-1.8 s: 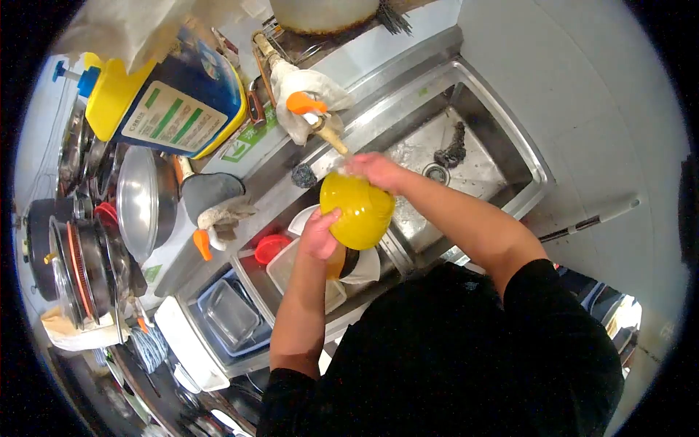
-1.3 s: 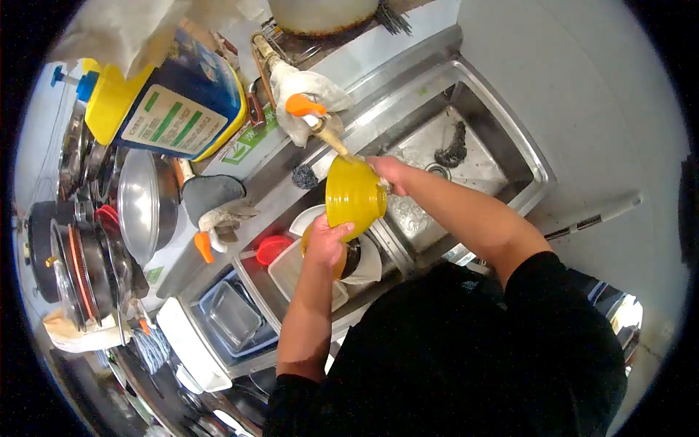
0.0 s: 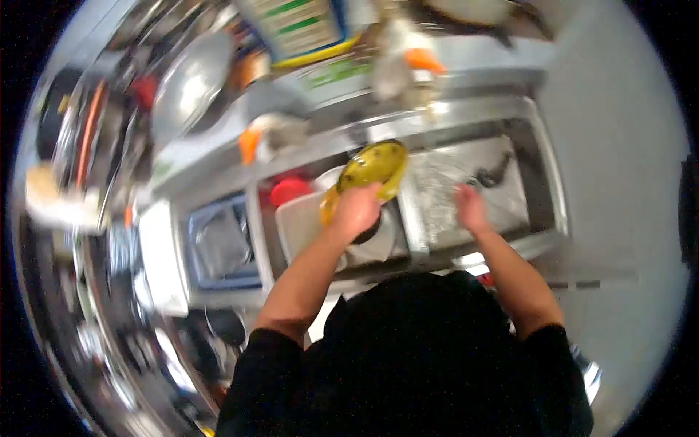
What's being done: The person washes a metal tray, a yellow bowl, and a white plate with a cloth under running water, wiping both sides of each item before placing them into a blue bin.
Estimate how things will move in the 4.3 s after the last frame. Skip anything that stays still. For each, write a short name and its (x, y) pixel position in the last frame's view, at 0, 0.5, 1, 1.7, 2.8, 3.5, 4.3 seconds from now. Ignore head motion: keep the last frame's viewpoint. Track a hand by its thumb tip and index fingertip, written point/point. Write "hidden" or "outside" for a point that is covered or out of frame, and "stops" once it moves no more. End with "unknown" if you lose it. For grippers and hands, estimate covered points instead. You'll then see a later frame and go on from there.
yellow patterned bowl: (374, 170) (229, 261) (262, 231) (327, 242) (307, 239) (314, 234) (321, 236)
white dishcloth: hidden (488, 243) (467, 249) (397, 263) (338, 282) (350, 276) (361, 269)
shallow metal tray: (223, 243) (223, 243) (223, 243) (223, 243) (227, 235) (218, 248) (203, 252)
left hand: (378, 201)/(376, 191) (241, 263)/(237, 263) (280, 256)/(280, 256) (329, 276)/(331, 271) (238, 260)/(245, 256) (229, 264)/(232, 265) (196, 273)/(196, 275)
right hand: (458, 194)/(458, 190) (494, 222)/(494, 222) (475, 229)/(474, 230) (378, 242)/(376, 240) (333, 260)/(338, 260) (340, 253)/(349, 250) (353, 247)/(352, 247)

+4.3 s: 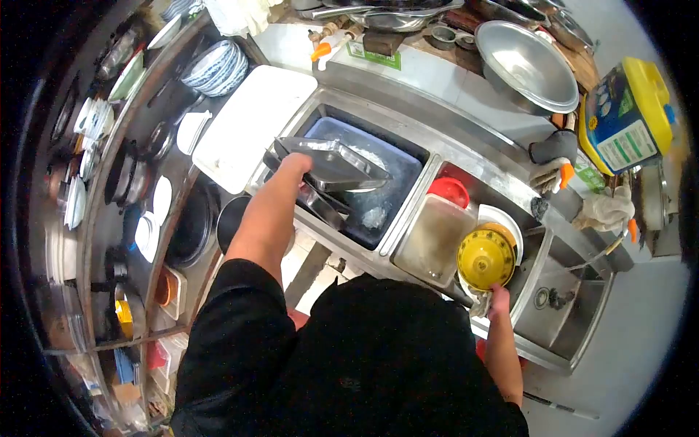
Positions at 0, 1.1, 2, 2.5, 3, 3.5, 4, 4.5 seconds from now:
yellow patterned bowl: (486, 258) (438, 227) (297, 152) stops
white dishcloth: (481, 304) (442, 271) (339, 232) (325, 221) hidden hidden hidden hidden
shallow metal tray: (333, 162) (287, 164) (273, 197) (271, 186) (282, 195) (349, 148) (336, 170) (323, 187)
stacked rectangular metal trays: (311, 197) (270, 218) (272, 149) (266, 141) (259, 217) (275, 197) (237, 191) (295, 200)
left hand: (309, 173)/(305, 174) (236, 162)/(235, 164) (242, 217)/(237, 213) (247, 208)/(243, 212) (256, 217)/(254, 218) (242, 217)/(240, 207) (204, 210)/(205, 198) (259, 217)/(261, 211)
right hand: (491, 284)/(486, 282) (452, 248)/(447, 248) (325, 201)/(330, 210) (303, 197)/(320, 196) (322, 201)/(326, 204) (385, 173)/(385, 174) (371, 186)/(372, 185) (328, 188)/(328, 196)

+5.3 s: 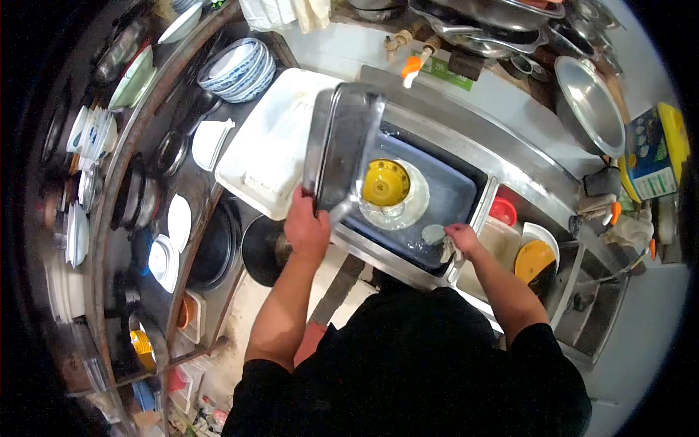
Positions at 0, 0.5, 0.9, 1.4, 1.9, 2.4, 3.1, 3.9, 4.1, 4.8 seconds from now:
white dishcloth: (448, 251) (457, 263) (454, 255) (403, 226) hidden hidden hidden (563, 349) (565, 349) (589, 332)
shallow metal tray: (320, 147) (308, 139) hidden hidden hidden hidden hidden hidden hidden hidden
stacked rectangular metal trays: (349, 150) (358, 126) (272, 195) (107, 312) (81, 360) (83, 362) (83, 362) hidden hidden hidden
left hand: (320, 210)/(311, 199) (302, 220)/(296, 204) (261, 259)/(250, 248) (117, 368)/(115, 369) (78, 358)/(82, 356) (191, 322)/(193, 322) (309, 349)/(308, 347) (377, 299)/(377, 299) (391, 287)/(389, 291) (504, 283)/(498, 284)
right hand: (445, 229)/(447, 232) (452, 238)/(452, 238) (451, 235)/(448, 234) (403, 204)/(400, 210) (367, 225)/(366, 224) (297, 233)/(302, 239) (428, 205)/(418, 210) (571, 353)/(570, 346) (573, 354)/(572, 348) (598, 330)/(595, 328)

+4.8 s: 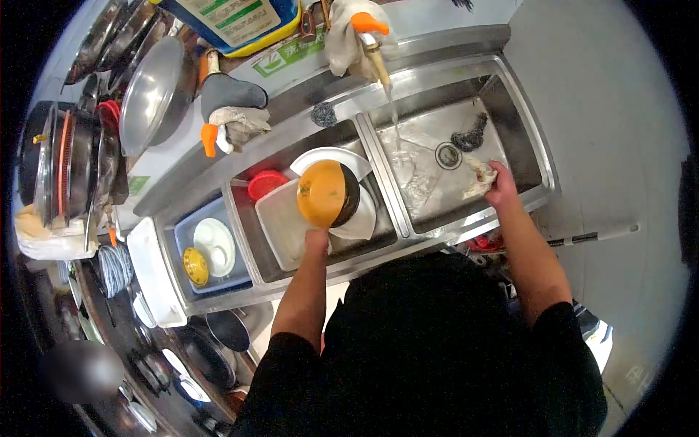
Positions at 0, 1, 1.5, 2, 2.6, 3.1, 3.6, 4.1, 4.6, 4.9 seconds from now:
white dishcloth: (478, 178) (489, 173) (433, 192) (412, 180) (423, 125) (383, 129) (385, 125) (376, 119) (398, 155) (422, 122)
orange and black bowl: (328, 194) (327, 198) (333, 158) (396, 121) (402, 136) (412, 144) (411, 140) (410, 139) (384, 132) (379, 134)
left hand: (325, 228)/(323, 231) (315, 220)/(311, 220) (318, 188)/(312, 186) (385, 147)/(366, 139) (382, 149)/(386, 137) (385, 161)/(390, 150) (392, 158)/(392, 144) (390, 161)/(386, 144) (357, 136)/(365, 122) (357, 144)/(356, 126)
right hand: (491, 163)/(485, 164) (497, 151)/(490, 153) (432, 167)/(427, 167) (407, 153)/(398, 154) (423, 121)/(425, 108) (384, 135)/(388, 124) (379, 117)/(382, 116) (378, 111)/(380, 114) (410, 166)/(403, 157) (434, 127)/(427, 119)

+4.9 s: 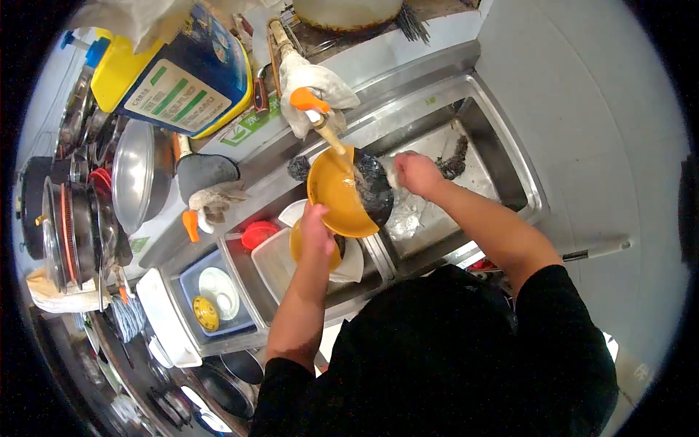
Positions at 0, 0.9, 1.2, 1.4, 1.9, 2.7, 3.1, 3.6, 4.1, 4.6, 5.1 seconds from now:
white dishcloth: (391, 172) (332, 214) (361, 215) (341, 218) (354, 218) (359, 223) (359, 221) (374, 217) (390, 213) (412, 186) (355, 147)
orange and black bowl: (349, 191) (351, 182) (343, 189) (348, 182) (350, 184) (357, 188) (358, 186) (370, 189) (369, 192) (381, 188) (345, 194)
left hand: (325, 209)/(325, 188) (321, 200)/(326, 191) (316, 202)/(322, 189) (318, 197)/(321, 186) (325, 204)/(331, 195) (331, 209)/(334, 198) (332, 206)/(333, 195) (349, 195)/(353, 194) (356, 153)/(367, 160) (335, 182)/(347, 180) (335, 212)/(337, 186)
right hand: (403, 175)/(396, 168) (339, 225)/(330, 195) (374, 216)/(356, 208) (360, 225)/(343, 215) (365, 218)/(351, 209) (373, 223)/(361, 216) (373, 222)/(362, 214) (394, 225)/(387, 217) (382, 210)/(377, 197) (401, 178)/(397, 170) (353, 155)/(349, 146)

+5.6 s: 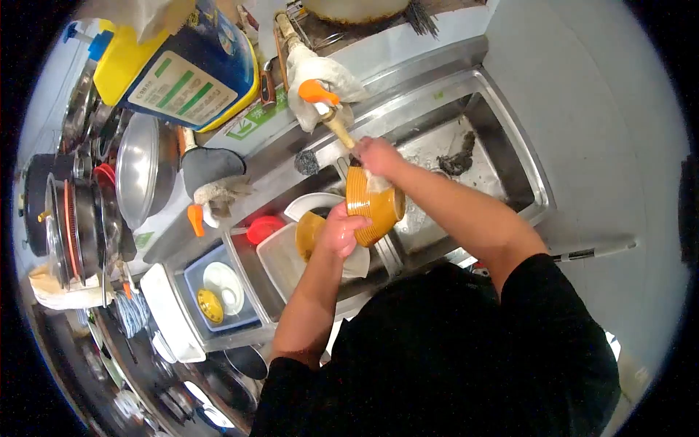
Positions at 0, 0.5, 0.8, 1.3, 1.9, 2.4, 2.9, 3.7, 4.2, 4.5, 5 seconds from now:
white dishcloth: (376, 179) (349, 160) (352, 198) (384, 151) (348, 181) (384, 173) (333, 208) (413, 202) (426, 206) (434, 209) (447, 214)
orange and black bowl: (374, 204) (362, 205) (334, 180) (352, 199) (355, 200) (346, 197) (359, 194) (376, 198) (377, 199) (391, 177) (406, 215)
left hand: (368, 221)/(370, 198) (352, 204)/(359, 190) (304, 182)/(319, 167) (316, 205)/(329, 191) (337, 213)/(340, 194) (335, 215)/(337, 196) (352, 214)/(349, 195) (366, 237)/(377, 222) (382, 210)/(369, 181) (416, 222)/(409, 193) (384, 234)/(381, 220)
right hand: (353, 167)/(355, 156) (350, 171)/(350, 166) (356, 214)/(349, 193) (387, 146)/(389, 152) (362, 193)/(358, 177) (379, 177)/(382, 168) (337, 205)/(329, 187) (394, 152)/(382, 172) (409, 176)/(396, 175) (427, 160)/(411, 161) (442, 171)/(427, 195)

